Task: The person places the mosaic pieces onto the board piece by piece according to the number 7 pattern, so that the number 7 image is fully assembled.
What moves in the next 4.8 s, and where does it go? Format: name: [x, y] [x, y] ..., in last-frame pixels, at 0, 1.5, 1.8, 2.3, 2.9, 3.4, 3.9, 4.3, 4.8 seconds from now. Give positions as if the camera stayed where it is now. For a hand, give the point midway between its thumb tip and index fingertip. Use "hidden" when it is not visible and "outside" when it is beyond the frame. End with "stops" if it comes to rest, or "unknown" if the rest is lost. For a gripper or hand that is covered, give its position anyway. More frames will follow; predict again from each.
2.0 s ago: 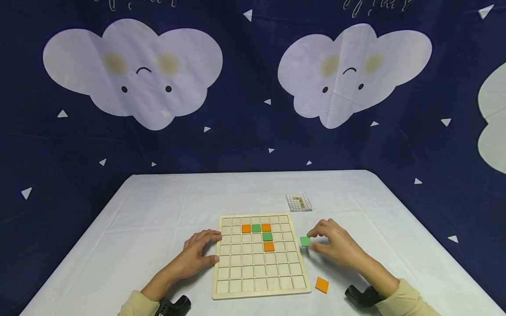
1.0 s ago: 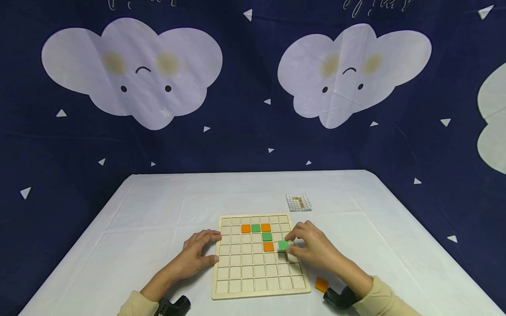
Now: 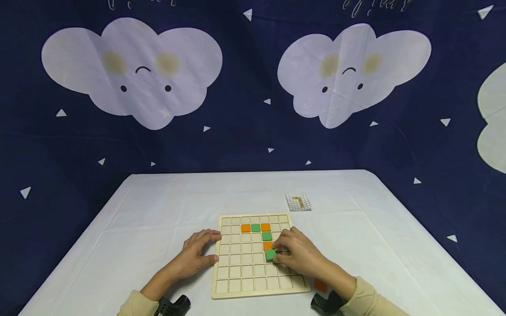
right hand: [273, 256] [273, 258] [275, 256] [288, 255] [301, 262] [309, 271] [316, 279] [318, 287] [323, 284]

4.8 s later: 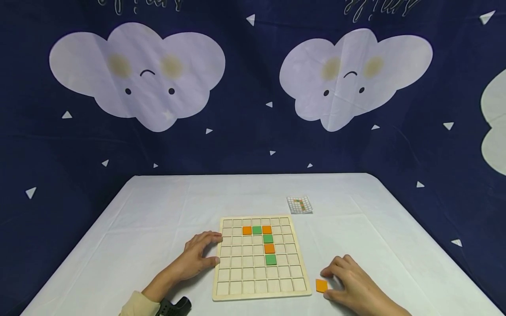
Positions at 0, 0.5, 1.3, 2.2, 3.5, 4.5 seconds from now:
orange square mosaic tile: [322, 285] [321, 284] [319, 281] [303, 265] [277, 266] [272, 269]
right hand: [324, 287] [324, 285] [322, 283] [307, 268] [279, 269] [275, 273]

